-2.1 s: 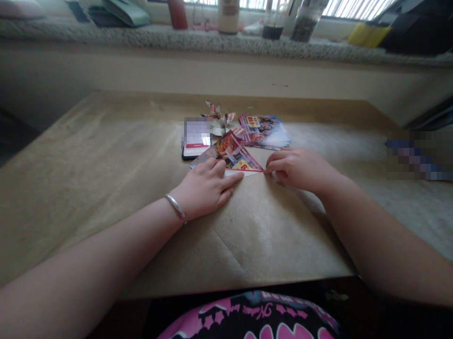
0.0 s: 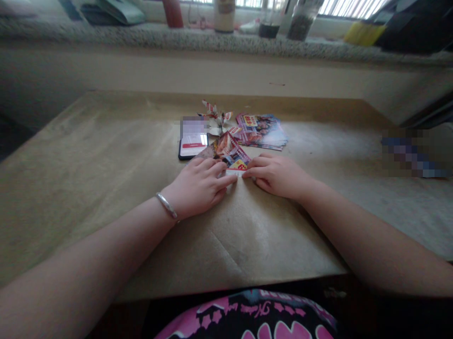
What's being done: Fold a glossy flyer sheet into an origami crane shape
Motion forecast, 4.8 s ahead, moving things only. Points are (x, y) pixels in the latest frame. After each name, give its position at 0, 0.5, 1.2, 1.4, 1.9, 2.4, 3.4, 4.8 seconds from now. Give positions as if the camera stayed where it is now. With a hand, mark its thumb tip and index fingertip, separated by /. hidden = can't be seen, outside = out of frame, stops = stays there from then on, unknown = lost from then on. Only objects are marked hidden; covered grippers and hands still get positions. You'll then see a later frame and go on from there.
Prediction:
left hand: (227, 187)/(236, 179) (221, 188)/(233, 181) (215, 187)/(228, 182) (215, 188)/(227, 184) (211, 187)/(222, 187) (206, 185)/(217, 191) (200, 187)/(203, 193) (207, 188)/(214, 194)

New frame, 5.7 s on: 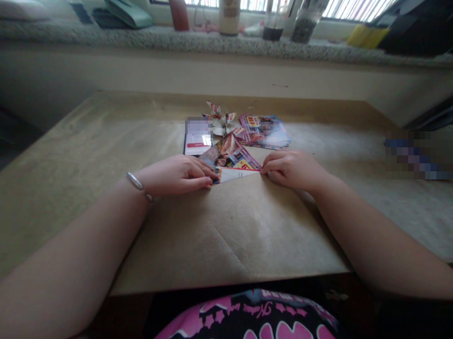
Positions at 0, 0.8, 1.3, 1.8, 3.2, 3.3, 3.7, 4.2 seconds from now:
folded glossy flyer sheet: (229, 160) (240, 166) (247, 168) (252, 170) (253, 166) (251, 166) (252, 150) (248, 154)
left hand: (210, 182)/(211, 191) (223, 189)/(228, 189) (227, 186)/(233, 189) (230, 191)/(238, 191) (225, 185)/(235, 175) (225, 185)/(235, 175) (226, 184)/(237, 169) (226, 186)/(233, 166)
right hand: (271, 170)/(264, 176) (268, 160)/(259, 158) (264, 160)/(255, 154) (266, 155)/(261, 156) (275, 154)/(273, 154) (273, 155)/(271, 155) (268, 154)/(262, 154) (263, 170)/(250, 165)

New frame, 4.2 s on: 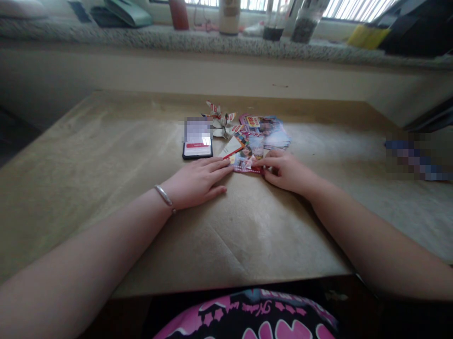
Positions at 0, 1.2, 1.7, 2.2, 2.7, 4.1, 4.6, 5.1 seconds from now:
folded glossy flyer sheet: (249, 155) (257, 165) (257, 163) (249, 164) (245, 167) (240, 169) stops
left hand: (227, 188)/(234, 168) (229, 193)/(239, 177) (228, 193)/(240, 171) (229, 191)/(242, 175) (226, 186)/(238, 178) stops
right hand: (264, 171)/(251, 167) (272, 163)/(276, 167) (269, 165)/(272, 167) (252, 169)/(249, 165) (246, 169)/(248, 171) (239, 171)/(245, 172) stops

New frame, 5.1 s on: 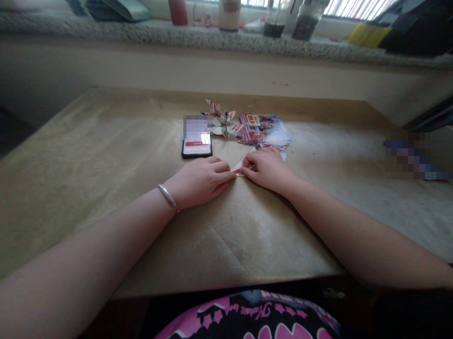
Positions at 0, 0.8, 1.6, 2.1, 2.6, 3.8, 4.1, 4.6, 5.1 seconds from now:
folded glossy flyer sheet: (241, 167) (241, 167) (241, 167) (242, 167) (242, 167) (245, 157) stops
left hand: (228, 183)/(235, 178) (225, 181)/(235, 179) (215, 179)/(228, 181) (214, 180)/(223, 182) (225, 184)/(233, 179) (222, 181)/(230, 179) (221, 180)/(229, 180) (219, 181)/(226, 181) (222, 186)/(231, 179)
right hand: (240, 170)/(245, 171) (241, 170)/(245, 171) (242, 170)/(246, 171) (242, 170)/(247, 171) (244, 170)/(245, 169) (241, 177)/(233, 178) (242, 177)/(233, 178) (251, 176)/(241, 178) (258, 177)/(246, 177)

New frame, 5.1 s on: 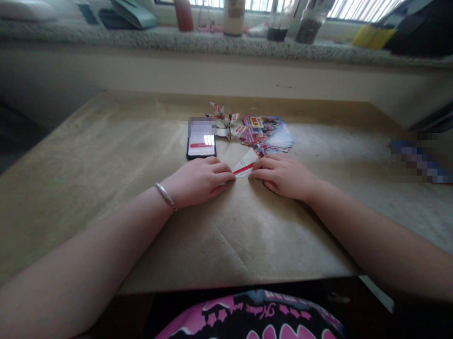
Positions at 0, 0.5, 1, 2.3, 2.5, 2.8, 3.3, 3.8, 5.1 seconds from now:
left hand: (226, 186)/(235, 180) (226, 185)/(234, 181) (232, 193)/(239, 179) (227, 188)/(227, 185) (226, 186)/(227, 185) (224, 184)/(227, 185) (225, 184)/(225, 185) (231, 190)/(238, 179) (226, 182)/(227, 183)
right hand: (261, 178)/(249, 178) (268, 177)/(255, 179) (273, 177)/(259, 178) (294, 175)/(276, 176) (296, 175)/(277, 176) (302, 176)/(281, 176) (295, 175)/(284, 177) (268, 180)/(253, 178) (285, 169)/(279, 170)

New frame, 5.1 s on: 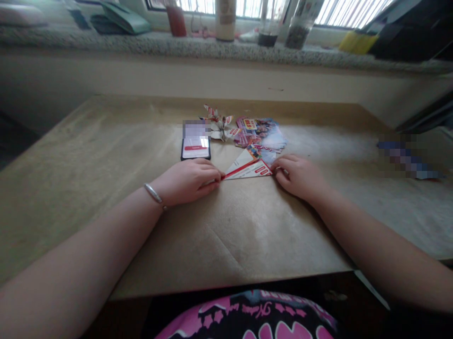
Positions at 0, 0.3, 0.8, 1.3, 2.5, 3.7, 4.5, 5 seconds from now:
folded glossy flyer sheet: (251, 163) (249, 166) (242, 167) (239, 167) (239, 166) (236, 166) (231, 167) (232, 166)
left hand: (218, 184)/(220, 185) (219, 184)/(222, 186) (220, 185)/(222, 189) (220, 184)/(225, 185) (226, 183)/(236, 181) (227, 180)/(229, 172) (218, 172)/(223, 173) (219, 181)/(227, 172)
right hand: (276, 170)/(271, 171) (264, 175)/(260, 166) (260, 173)/(258, 170) (260, 167)/(257, 166) (251, 182)/(248, 170) (245, 171)/(240, 160) (241, 176)/(234, 165) (245, 182)/(238, 174)

